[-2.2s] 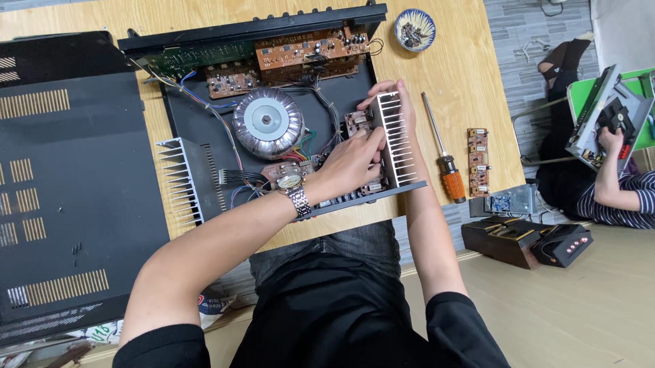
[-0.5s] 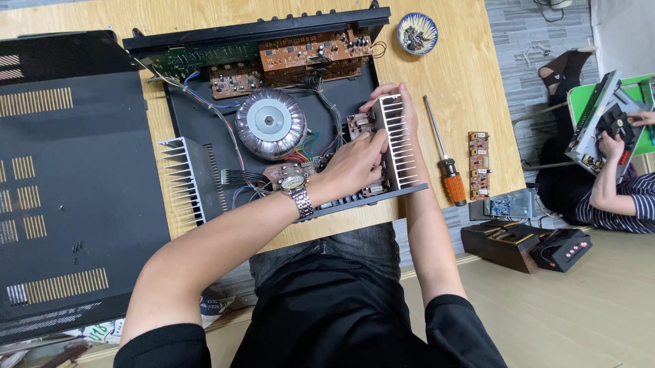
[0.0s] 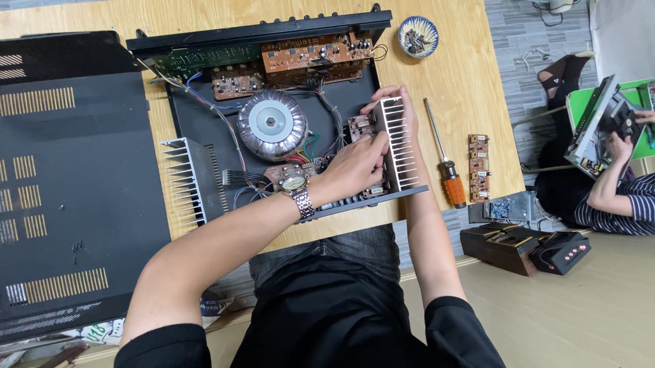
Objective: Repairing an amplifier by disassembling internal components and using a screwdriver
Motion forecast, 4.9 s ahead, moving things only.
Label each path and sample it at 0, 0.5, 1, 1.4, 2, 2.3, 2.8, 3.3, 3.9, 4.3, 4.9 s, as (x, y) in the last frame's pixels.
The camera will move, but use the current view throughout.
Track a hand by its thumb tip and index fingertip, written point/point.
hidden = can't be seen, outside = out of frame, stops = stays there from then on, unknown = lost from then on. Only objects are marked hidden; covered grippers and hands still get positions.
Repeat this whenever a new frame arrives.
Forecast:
orange-handled screwdriver: (448, 169) (448, 169) (448, 169) (446, 162) (438, 181) (312, 197) (294, 197) (294, 207) (294, 209) (296, 205) (308, 199)
left hand: (376, 172)/(382, 155) (378, 173)/(384, 153) (381, 170)/(386, 152) (379, 160)/(380, 153) (395, 214)/(390, 168) (287, 229)/(284, 197) (265, 205)/(268, 206) (258, 206)/(266, 214) (253, 208)/(260, 216) (254, 204)/(261, 217) (261, 196)/(270, 192)
right hand: (402, 86)/(372, 98) (401, 86)/(372, 97) (424, 95)/(424, 94) (434, 164)/(453, 164) (443, 181)/(452, 178) (346, 223)/(346, 213) (288, 208)/(295, 185) (295, 214)/(298, 196) stops

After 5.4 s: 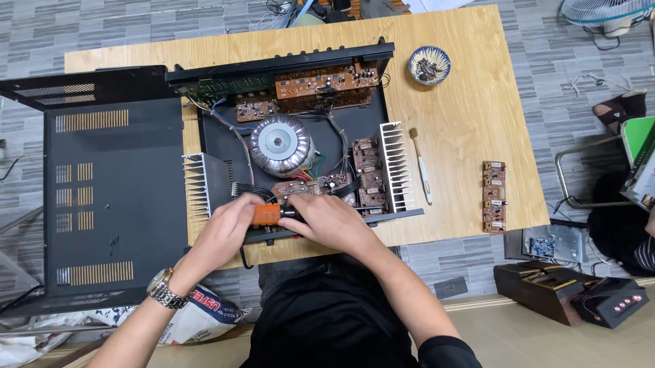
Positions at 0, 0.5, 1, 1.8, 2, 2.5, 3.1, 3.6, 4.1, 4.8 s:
left hand: (251, 206)/(265, 206) (254, 208)/(268, 204) (255, 208)/(269, 206) (268, 224)/(265, 189) (254, 209)/(269, 204) (254, 204)/(267, 199) (264, 216)/(268, 193) (263, 217)/(265, 193) (267, 217)/(268, 192) (267, 222)/(269, 192)

